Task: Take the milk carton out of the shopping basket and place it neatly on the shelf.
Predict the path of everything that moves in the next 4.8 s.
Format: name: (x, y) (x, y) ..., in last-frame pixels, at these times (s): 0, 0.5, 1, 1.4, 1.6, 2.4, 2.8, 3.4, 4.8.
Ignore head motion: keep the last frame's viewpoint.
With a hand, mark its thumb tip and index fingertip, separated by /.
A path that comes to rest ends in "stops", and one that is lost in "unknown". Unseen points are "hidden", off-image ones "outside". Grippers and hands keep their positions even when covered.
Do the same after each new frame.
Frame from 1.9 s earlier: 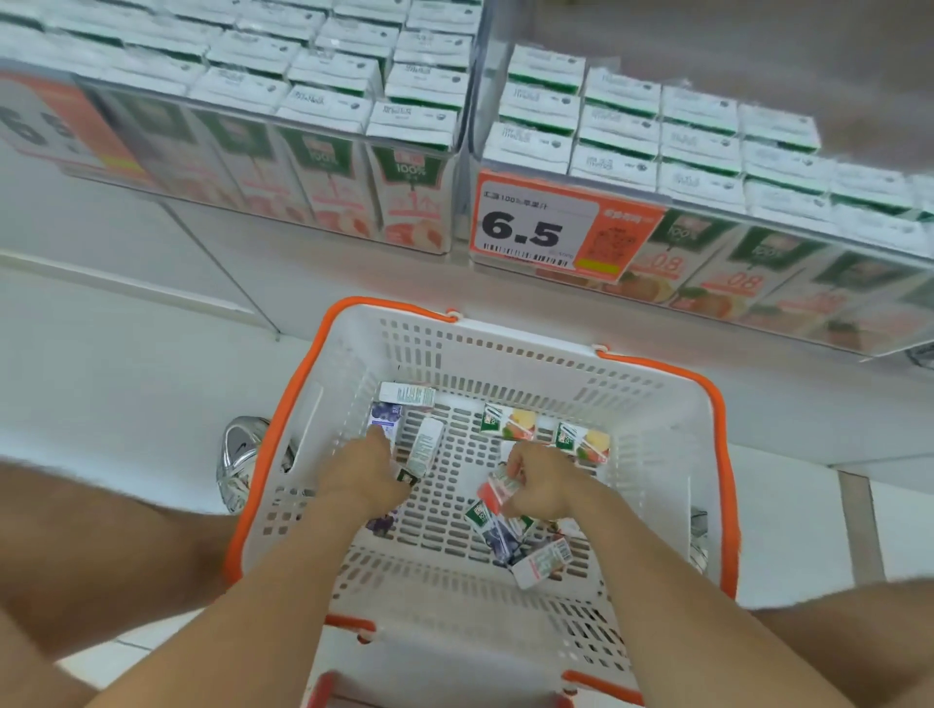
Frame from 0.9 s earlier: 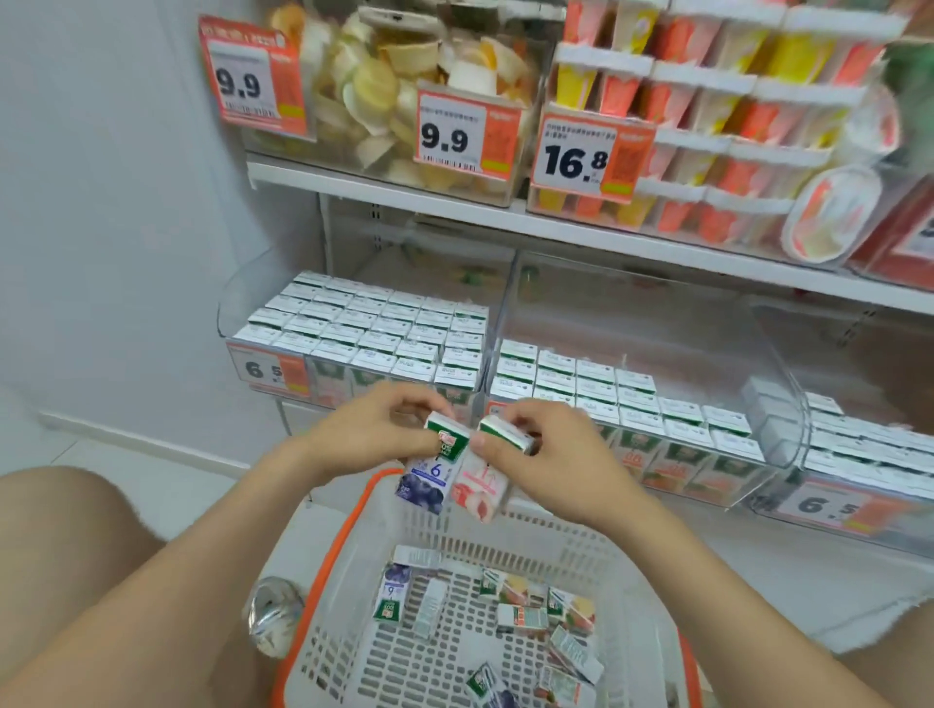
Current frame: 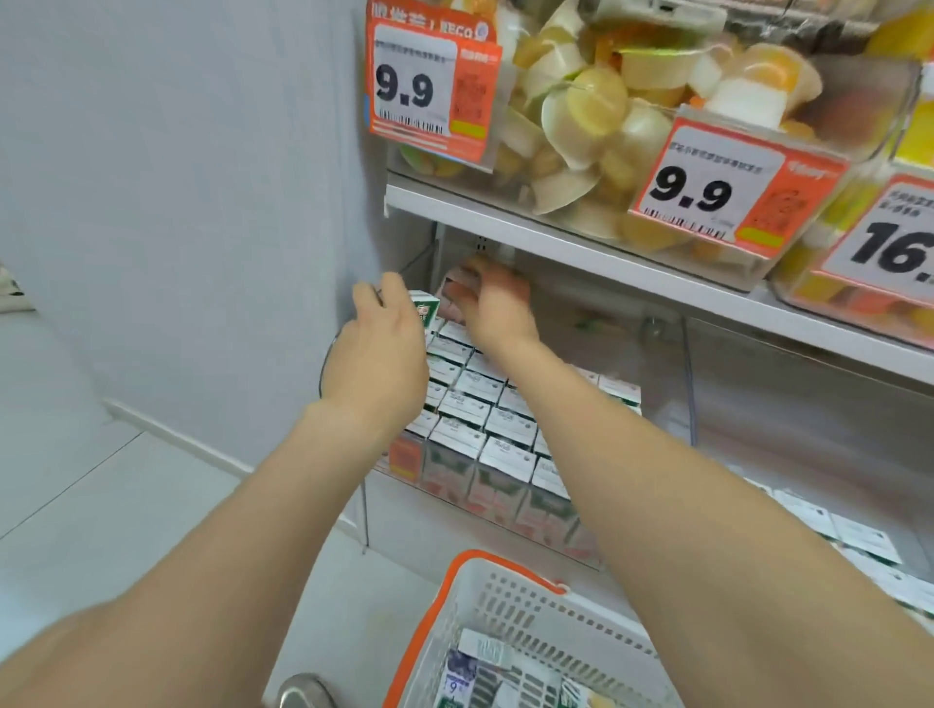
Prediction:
purple grape drink carton: (420, 311) (449, 317) (668, 449) outside outside outside outside outside outside
pink peach drink carton: (458, 292) (449, 301) (440, 310) stops
left hand: (400, 343)/(392, 308) (433, 316)/(415, 303) (653, 398)/(650, 416) outside outside outside outside outside outside
right hand: (448, 292)/(458, 275) (477, 281)/(455, 287) (697, 379)/(673, 394) outside outside outside outside outside outside

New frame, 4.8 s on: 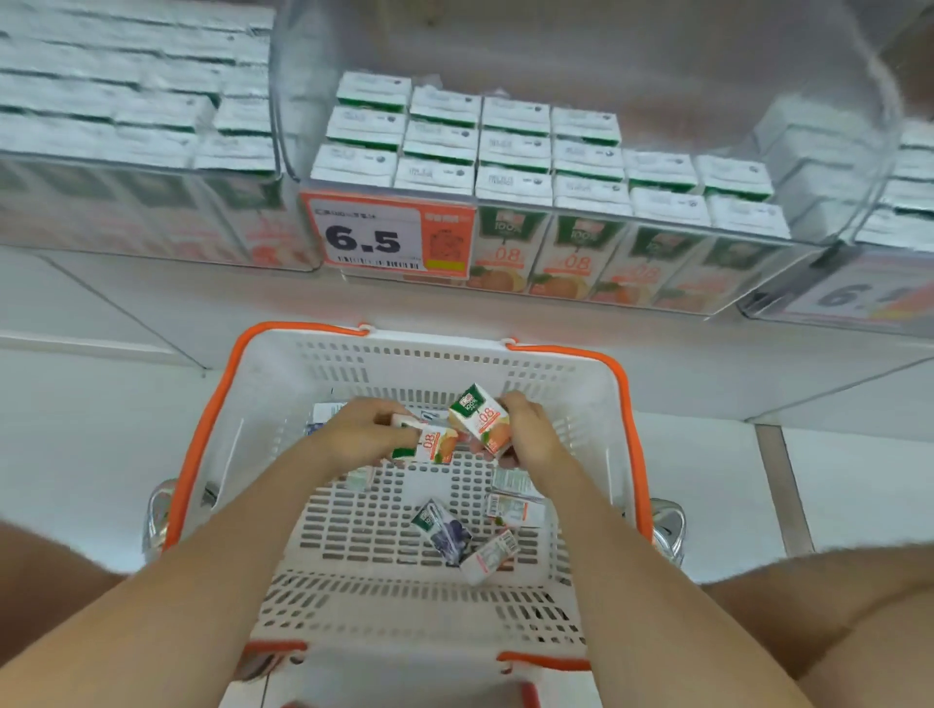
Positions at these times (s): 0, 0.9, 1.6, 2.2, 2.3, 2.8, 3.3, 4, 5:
orange drink carton: (483, 419) (578, 386) (642, 132) hidden hidden hidden (658, 128) stops
orange drink carton: (423, 442) (470, 325) (576, 95) (773, 20) (806, 19) (712, 134) (731, 135) stops
orange drink carton: (515, 509) (515, 509) (515, 509) (515, 509) (515, 509) (515, 509) (515, 509) (515, 509) (494, 489)
purple grape drink carton: (442, 531) (442, 531) (442, 531) (442, 531) (442, 531) (442, 531) (442, 531) (442, 531) (459, 499)
left hand: (411, 441)/(415, 437) (527, 273)/(492, 258) (631, 11)/outside outside (690, 73)/(675, 72) (694, 200)/(659, 147) (596, 376)/(581, 356) (440, 508)/(455, 495) (454, 523)/(457, 477)
right hand: (502, 399)/(477, 423) (535, 365)/(563, 350) (672, 142)/(636, 125) (801, 44)/outside (842, 39)/outside (769, 136)/(760, 132) (676, 366)/(691, 405) (568, 493)/(549, 476) (504, 495)/(493, 452)

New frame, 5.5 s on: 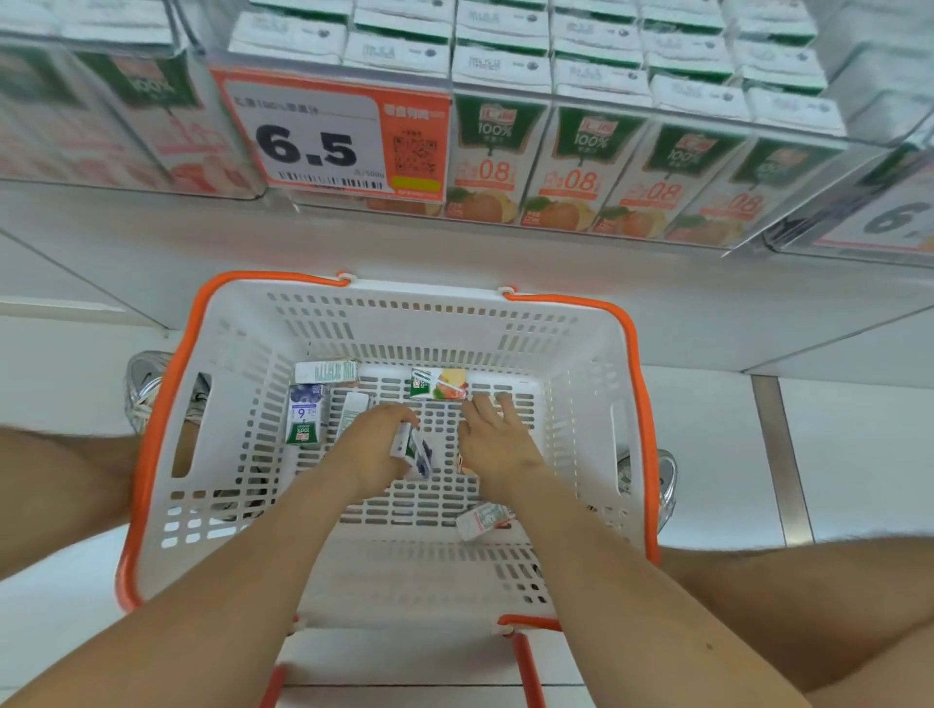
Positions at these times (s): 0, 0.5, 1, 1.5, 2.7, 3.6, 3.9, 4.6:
orange drink carton: (466, 455) (453, 439) (390, 450) (381, 434) (460, 339) hidden hidden outside
purple grape drink carton: (412, 450) (407, 436) (358, 436) (347, 456) (281, 349) outside outside outside
left hand: (410, 466)/(414, 419) (424, 419)/(409, 389) (374, 452)/(370, 414) (348, 466)/(351, 428) (396, 230)/(437, 179) outside outside outside
right hand: (491, 478)/(477, 432) (480, 414)/(471, 402) (495, 473)/(477, 455) (430, 475)/(385, 462) (417, 160)/(547, 244) outside outside outside

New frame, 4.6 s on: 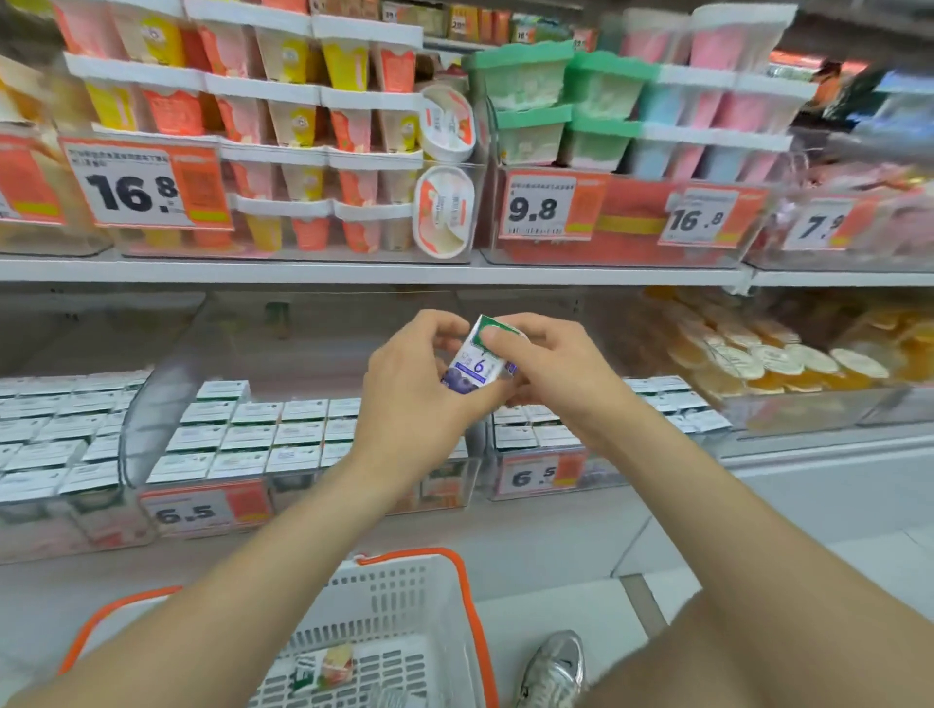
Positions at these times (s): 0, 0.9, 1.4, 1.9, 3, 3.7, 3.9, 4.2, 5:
purple grape drink carton: (480, 358) (594, 372) stops
pink peach drink carton: (394, 698) (394, 698) (394, 698) (394, 698) outside (308, 665) (268, 631) (221, 566) (129, 407)
pink peach drink carton: outside outside outside outside outside (234, 665) (189, 646) (136, 609) (48, 396)
left hand: (516, 377)/(473, 333) (532, 422)/(520, 425) (477, 438)/(494, 431) (344, 705)/outside outside (268, 634)/(258, 649) (223, 606)/(177, 619) (161, 525)/(162, 560) (45, 373)/(45, 347)
right hand: (486, 335)/(476, 338) (616, 378)/(580, 363) (531, 427)/(512, 436) (414, 691)/(403, 691) (401, 679)/(381, 681) (285, 639)/(338, 629) (219, 630)/(283, 605) (164, 552)/(195, 532) (118, 398)/(133, 371)

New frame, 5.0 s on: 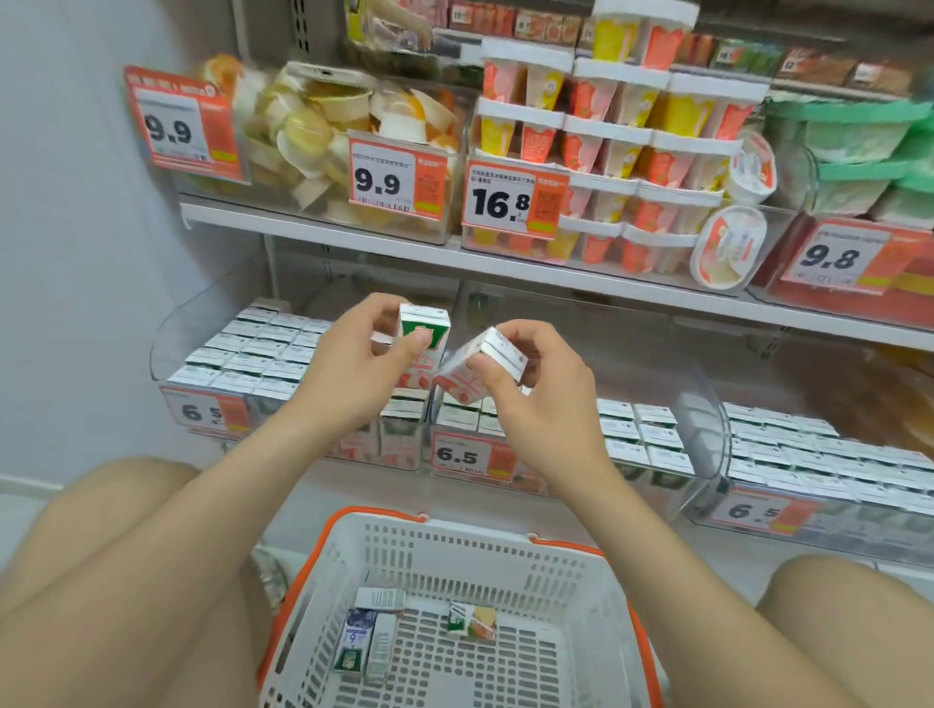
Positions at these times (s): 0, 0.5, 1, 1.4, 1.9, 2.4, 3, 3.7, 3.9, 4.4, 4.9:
pink peach drink carton: (482, 365) (326, 281) (293, 303) stops
pink peach drink carton: (420, 345) (243, 301) (237, 307) (295, 307) (327, 308) stops
orange drink carton: (471, 620) (471, 620) (471, 620) (471, 620) (471, 620) (471, 620) (471, 620) (457, 636) (459, 643) (457, 627) (488, 590)
pink peach drink carton: (381, 647) (381, 647) (381, 647) (381, 647) (381, 647) (381, 647) (381, 647) (400, 635) (406, 631) (422, 621) (434, 587)
left hand: (424, 328)/(418, 309) (235, 316)/(221, 302) (222, 327)/(211, 299) (278, 318)/(269, 294) (310, 368)/(291, 347) (322, 377)/(309, 360) (383, 601)/(375, 607) (395, 674)/(379, 622) (377, 667)/(381, 616) (428, 642)/(412, 603) (430, 600)/(435, 551)
right hand: (480, 356)/(492, 339) (351, 307)/(334, 270) (298, 303)/(290, 309) (291, 283)/(298, 277) (319, 310)/(327, 304) (336, 335)/(324, 331) (483, 585)/(478, 592) (474, 671)/(470, 616) (460, 663)/(463, 649) (464, 642)/(460, 609) (462, 587)/(474, 562)

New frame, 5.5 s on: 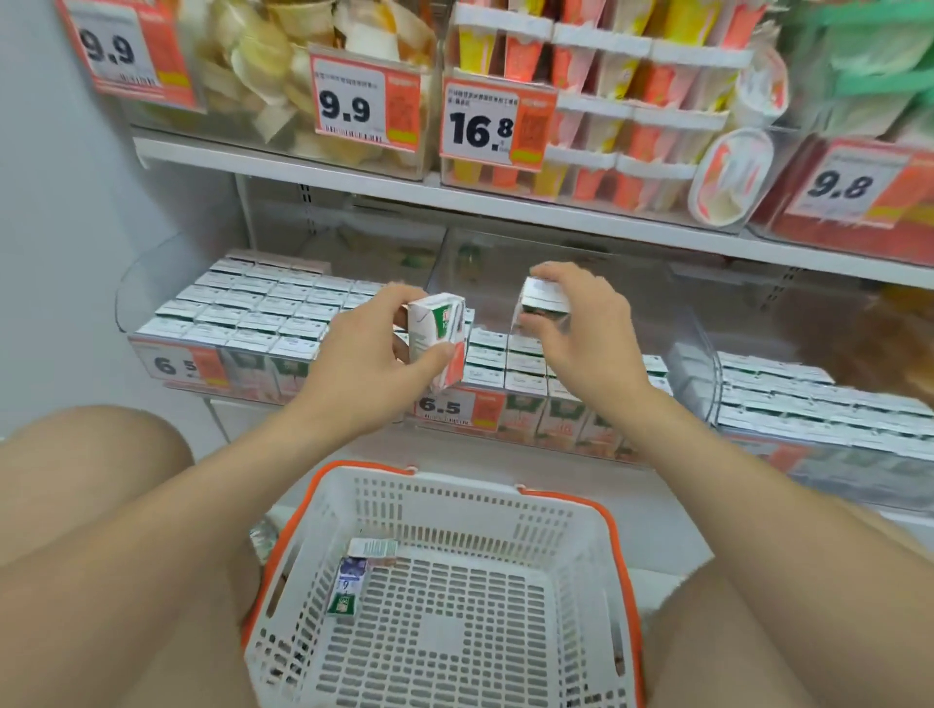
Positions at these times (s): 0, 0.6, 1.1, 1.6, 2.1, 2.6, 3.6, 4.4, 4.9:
orange drink carton: (541, 304) (491, 322) hidden hidden hidden (493, 322) stops
pink peach drink carton: (438, 339) (450, 322) (424, 287) (339, 250) (344, 263) (343, 271) stops
purple grape drink carton: (347, 585) (347, 585) (347, 585) (347, 585) (347, 585) (347, 585) (348, 565) (385, 607) (392, 572)
pink peach drink carton: (372, 547) (372, 547) (372, 547) (372, 547) (372, 547) (372, 547) (366, 546) (429, 605) (433, 573)
left hand: (450, 343)/(434, 307) (466, 321)/(445, 289) (447, 322)/(423, 265) (346, 320)/(310, 280) (335, 334)/(316, 309) (305, 339)/(296, 331) (337, 608)/(340, 563) (363, 631)/(368, 593) (380, 584)/(395, 543)
right hand: (525, 318)/(535, 277) (509, 307)/(504, 328) (426, 284)/(430, 254) (344, 255)/(340, 222) (350, 263)/(347, 250) (320, 292)/(315, 291) (409, 584)/(366, 553) (423, 604)/(424, 575) (419, 545)/(433, 534)

